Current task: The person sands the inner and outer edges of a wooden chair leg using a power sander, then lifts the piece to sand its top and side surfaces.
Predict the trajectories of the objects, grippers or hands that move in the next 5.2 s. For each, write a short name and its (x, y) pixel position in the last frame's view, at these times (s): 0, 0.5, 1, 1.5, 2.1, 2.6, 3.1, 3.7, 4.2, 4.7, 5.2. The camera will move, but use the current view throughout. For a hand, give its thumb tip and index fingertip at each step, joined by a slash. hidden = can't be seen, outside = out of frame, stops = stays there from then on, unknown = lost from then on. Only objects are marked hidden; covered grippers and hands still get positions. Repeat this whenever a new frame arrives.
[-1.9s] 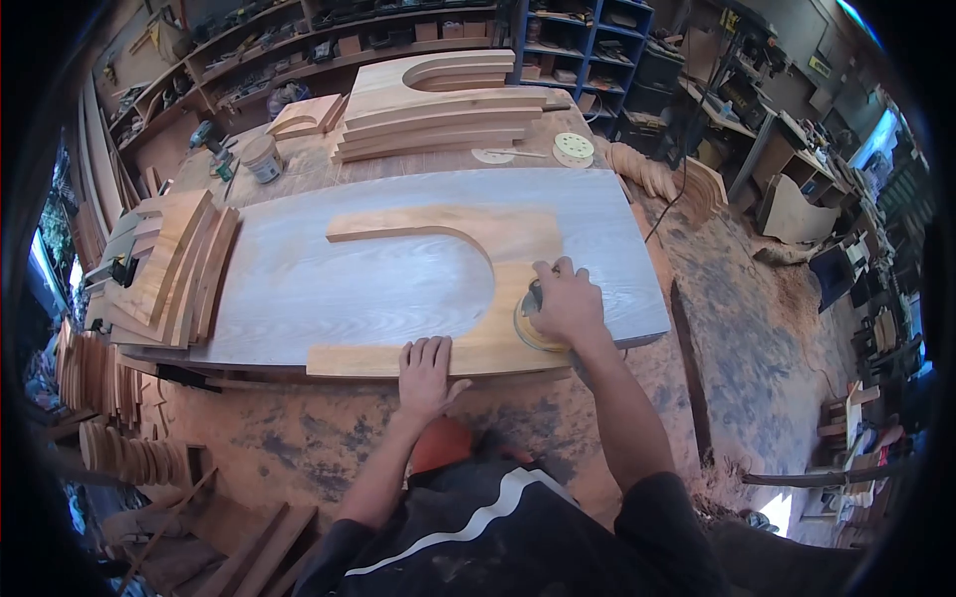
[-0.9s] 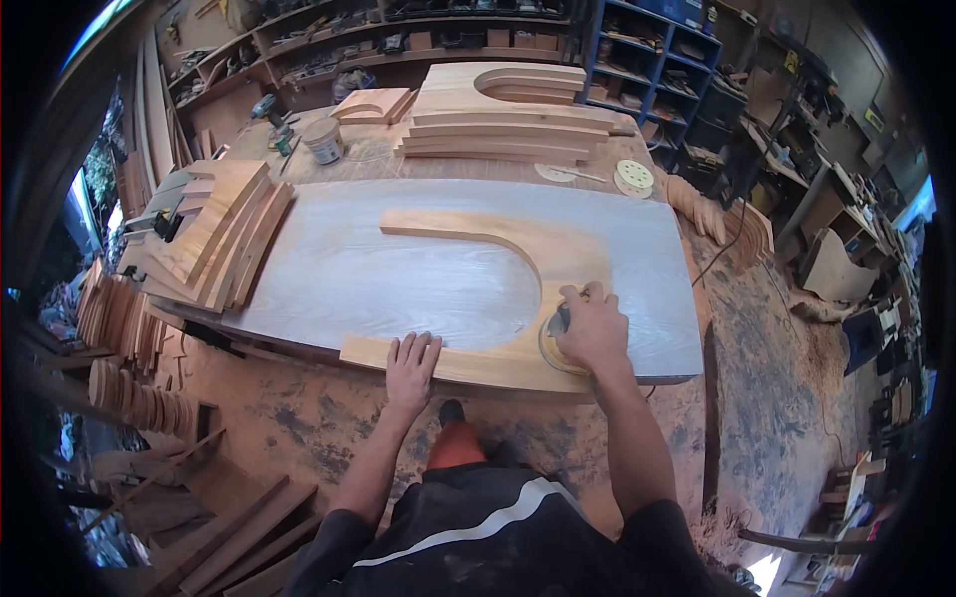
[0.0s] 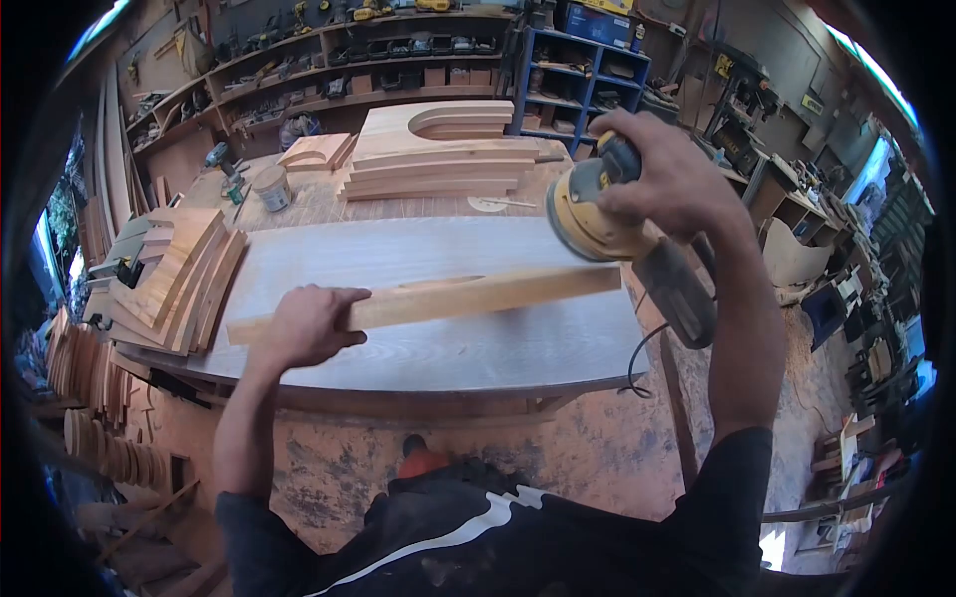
U-shaped wooden chair leg panel: (478, 294) (476, 223) (433, 213) (382, 255) (448, 166) (450, 169) (382, 264) (427, 164) (381, 254) (414, 221) (405, 210)
yellow corded orbital sander: (605, 209) (531, 124) (414, 129) (275, 168) (243, 179) (251, 176) (267, 168) (245, 184) (282, 164) (344, 144) (397, 136)
left hand: (361, 341)/(361, 296) (293, 227)/(272, 196) (265, 208)/(259, 182) (266, 211)/(269, 197) (271, 211)/(268, 189) (273, 214)/(272, 194) (276, 214)/(274, 199) (271, 208)/(269, 192) (275, 213)/(276, 197) stops
right hand: (614, 201)/(602, 132) (518, 102)/(511, 58) (394, 111)/(394, 76) (254, 154)/(258, 120) (219, 170)/(219, 132) (228, 164)/(226, 125) (246, 154)/(247, 116) (223, 168)/(226, 129) (262, 148)/(267, 115) (325, 125)/(331, 87) (378, 113)/(387, 80)

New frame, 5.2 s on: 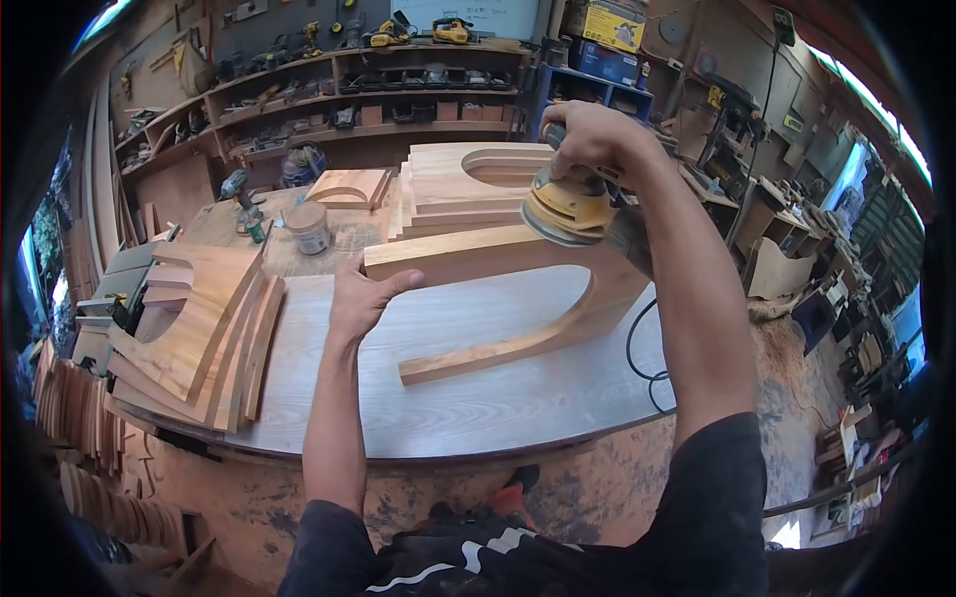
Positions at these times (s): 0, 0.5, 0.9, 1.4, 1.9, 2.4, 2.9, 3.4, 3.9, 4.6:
U-shaped wooden chair leg panel: (602, 284) (566, 325) (619, 270) (598, 318) (622, 284) (618, 282) stops
yellow corded orbital sander: (572, 201) (444, 214) (388, 231) (529, 205) (629, 200) (660, 199) (677, 201) (663, 201) (626, 201) (658, 206)
right hand: (562, 175)/(551, 135) (425, 190)/(405, 141) (362, 203)/(352, 174) (513, 181)/(495, 131) (624, 175)/(614, 135) (654, 177)/(648, 142) (673, 179)/(671, 150) (660, 181)/(653, 145) (619, 176)/(610, 136) (647, 184)/(634, 145)

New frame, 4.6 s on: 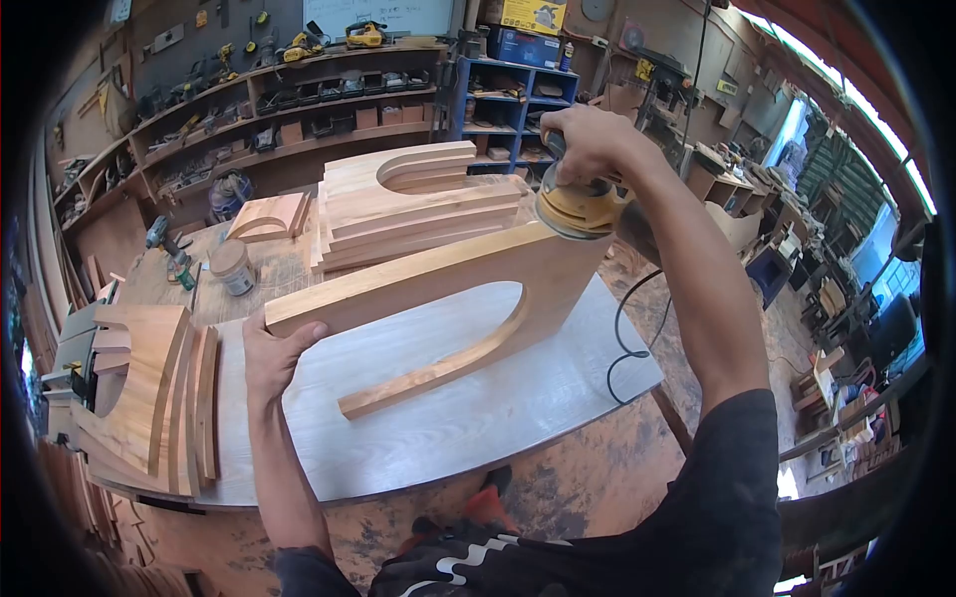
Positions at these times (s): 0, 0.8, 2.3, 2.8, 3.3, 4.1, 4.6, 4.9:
U-shaped wooden chair leg panel: (541, 290) (538, 289) (534, 292) (537, 294) (533, 291) (517, 326) (522, 325) (542, 294)
yellow corded orbital sander: (581, 201) (581, 213) (555, 225) (565, 222) (575, 219) (353, 289) (379, 271) (510, 214)
left hand: (324, 325)/(307, 299) (325, 328)/(308, 304) (330, 332)/(314, 309) stops
right hand: (565, 179)/(547, 136) (568, 188)/(555, 147) (544, 201)/(528, 154) unknown

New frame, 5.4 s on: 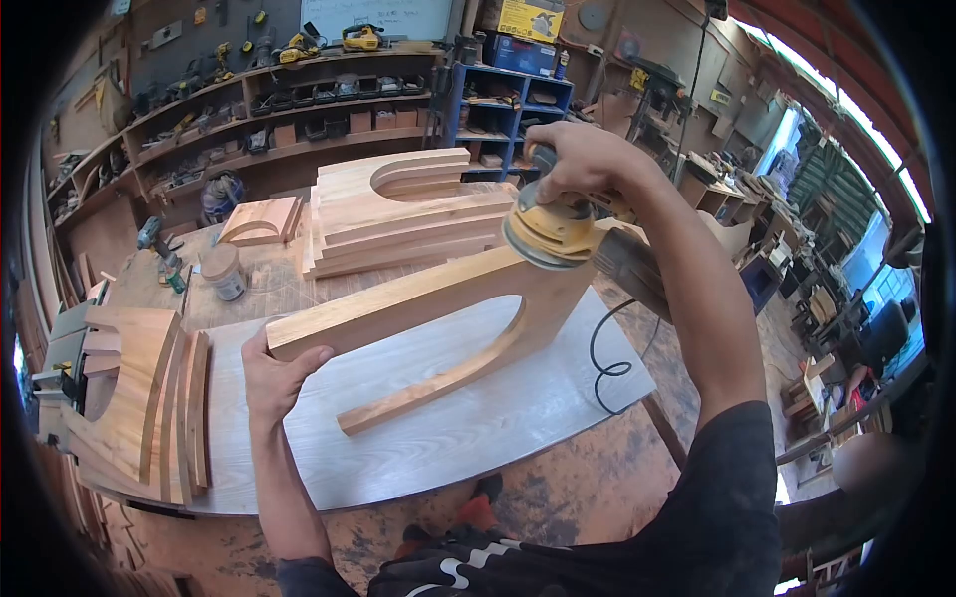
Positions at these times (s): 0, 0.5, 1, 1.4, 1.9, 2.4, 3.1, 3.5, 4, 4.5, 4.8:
U-shaped wooden chair leg panel: (539, 300) (538, 302) (539, 301) (539, 307) (543, 301) (548, 299) (524, 317) (498, 346) (557, 311) (557, 297) (569, 302)
yellow corded orbital sander: (557, 225) (562, 233) (554, 233) (547, 242) (606, 211) (625, 214) (418, 274) (295, 316) (491, 236) (633, 209) (677, 217)
left hand: (331, 349)/(310, 326) (332, 350)/(312, 325) (331, 350)/(311, 323) (333, 350)/(314, 326) (333, 351)/(313, 327) (328, 348)/(310, 324) (331, 343)/(314, 319) (324, 344)/(307, 317) (331, 343)/(311, 318) (329, 342)/(296, 319) (385, 332)/(324, 274)
right hand: (545, 200)/(535, 158) (554, 209)/(544, 162) (543, 208)/(531, 164) (540, 220)/(524, 172) (598, 189)/(594, 156) (620, 193)/(615, 162) (402, 248)/(375, 191) (258, 289)/(220, 229) (472, 217)/(442, 163) (630, 188)/(608, 154) (676, 202)/(660, 172)

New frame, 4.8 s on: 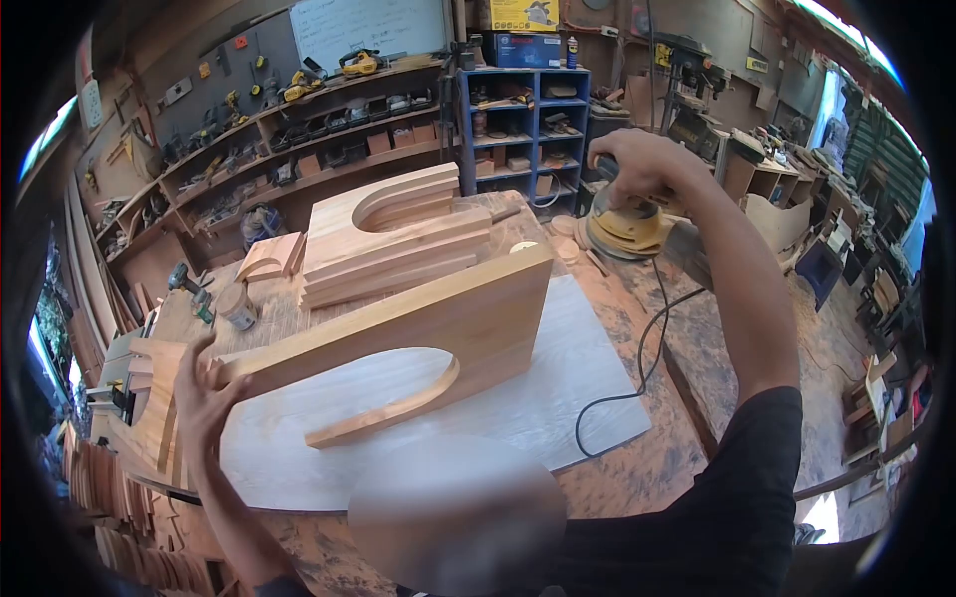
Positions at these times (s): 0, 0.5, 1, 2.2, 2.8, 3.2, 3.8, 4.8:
U-shaped wooden chair leg panel: (478, 346) (482, 343) (335, 306) (213, 358) (216, 365) (225, 353) stops
yellow corded orbital sander: (627, 225) (717, 235) (673, 87) (138, 265) (129, 271) (125, 279) (126, 278) hidden
left hand: (255, 383)/(220, 338) (493, 295)/(451, 276) (227, 284)/(221, 264) (168, 320)/(170, 295) (166, 326)/(171, 296) (174, 318)/(177, 290) stops
right hand: (619, 206)/(599, 165) (724, 213)/(709, 152) (679, 37)/outside (102, 265)/(107, 233) (100, 261)/(107, 236) (95, 271)/(103, 244) (92, 274)/(101, 249) unknown

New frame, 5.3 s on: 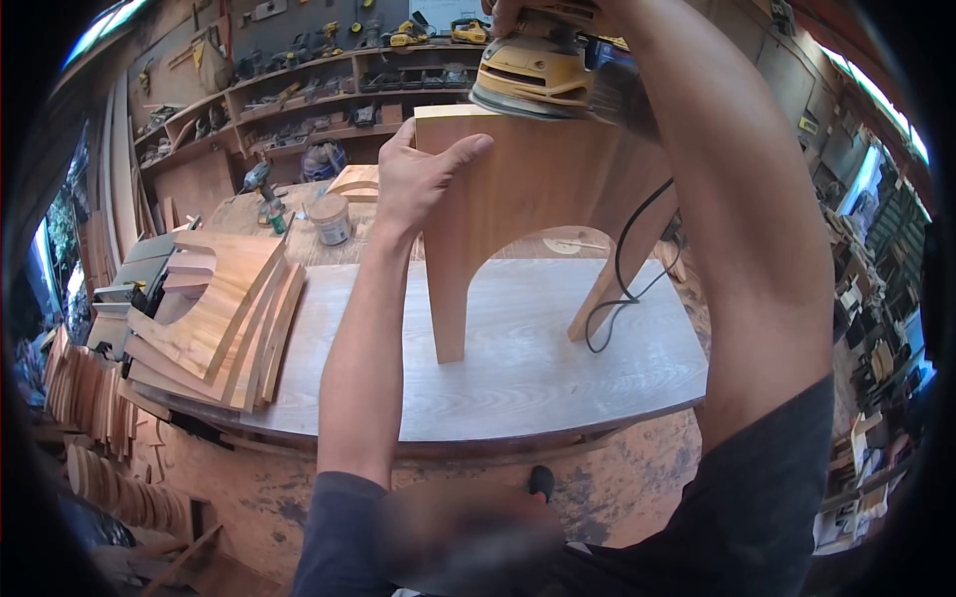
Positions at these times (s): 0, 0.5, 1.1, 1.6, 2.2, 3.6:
U-shaped wooden chair leg panel: (538, 200) (555, 202) (559, 199) (559, 196) stops
yellow corded orbital sander: hidden (553, 76) (602, 85) (646, 95) (685, 111) (685, 109)

